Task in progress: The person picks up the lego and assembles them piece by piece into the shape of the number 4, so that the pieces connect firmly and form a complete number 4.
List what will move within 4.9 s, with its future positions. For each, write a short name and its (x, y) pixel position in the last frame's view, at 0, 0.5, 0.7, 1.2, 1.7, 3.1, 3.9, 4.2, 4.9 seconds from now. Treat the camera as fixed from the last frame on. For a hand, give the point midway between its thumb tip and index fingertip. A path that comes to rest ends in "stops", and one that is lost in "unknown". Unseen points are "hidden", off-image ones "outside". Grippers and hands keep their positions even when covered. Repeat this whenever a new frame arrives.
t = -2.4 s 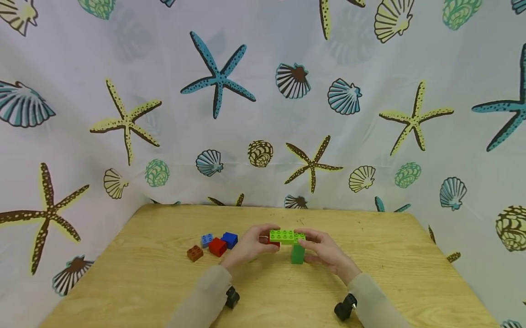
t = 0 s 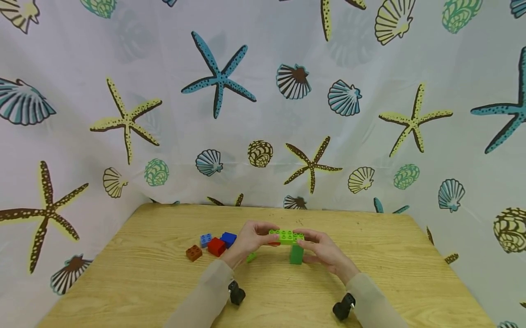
small lime green square lego plate: (251, 257) (251, 257) (251, 257) (251, 257) (251, 257) (247, 257) (248, 253) (250, 249) (251, 234)
left hand: (265, 225) (260, 219) (256, 219) (248, 225) (243, 243) (239, 251) (242, 244) (242, 241) (245, 226)

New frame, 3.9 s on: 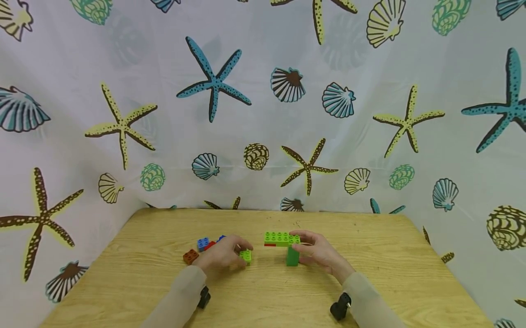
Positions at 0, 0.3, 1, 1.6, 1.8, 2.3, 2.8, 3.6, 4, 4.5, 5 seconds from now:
small lime green square lego plate: (245, 256) (247, 252) (247, 237) (255, 224) (259, 222) (268, 223) (282, 223) (292, 237) stops
left hand: (239, 247) (239, 244) (242, 229) (246, 217) (249, 216) (256, 216) (269, 218) (279, 228) stops

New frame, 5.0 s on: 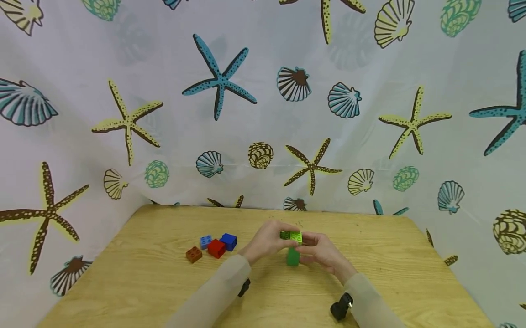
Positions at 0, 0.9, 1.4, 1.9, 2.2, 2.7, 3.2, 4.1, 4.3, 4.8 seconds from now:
left hand: (282, 230) (283, 230) (283, 230) (278, 226) (267, 220) (252, 219) (237, 225) (218, 231) (220, 230) (223, 233)

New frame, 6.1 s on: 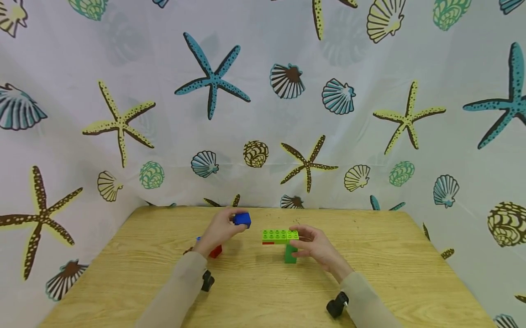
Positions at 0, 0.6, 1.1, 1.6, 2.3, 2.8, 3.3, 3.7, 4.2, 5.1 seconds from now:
dark blue lego brick: (242, 220) (257, 219) (267, 219) (271, 219) (280, 221) (289, 223) (292, 227) stops
left hand: (236, 213) (247, 213) (256, 213) (259, 212) (270, 213) (277, 214) (279, 216) stops

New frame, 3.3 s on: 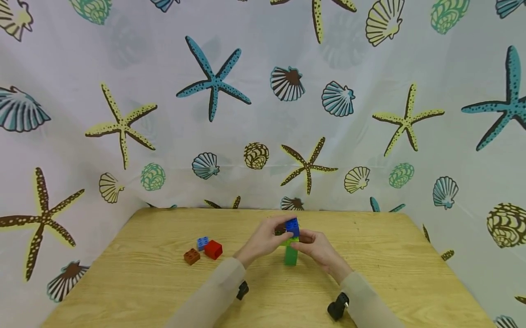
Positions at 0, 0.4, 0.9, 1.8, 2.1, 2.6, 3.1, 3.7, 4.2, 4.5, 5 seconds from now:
left hand: (279, 217) (280, 220) (280, 222) (280, 221) (279, 222) (272, 221) (260, 219) (247, 222) (230, 229) (219, 233) (209, 236)

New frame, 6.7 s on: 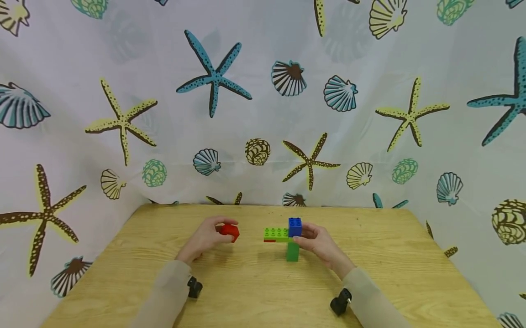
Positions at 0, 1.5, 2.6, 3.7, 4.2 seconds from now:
tall red lego brick: (230, 232) (257, 221) (271, 225) stops
left hand: (225, 224) (247, 214) (260, 215) stops

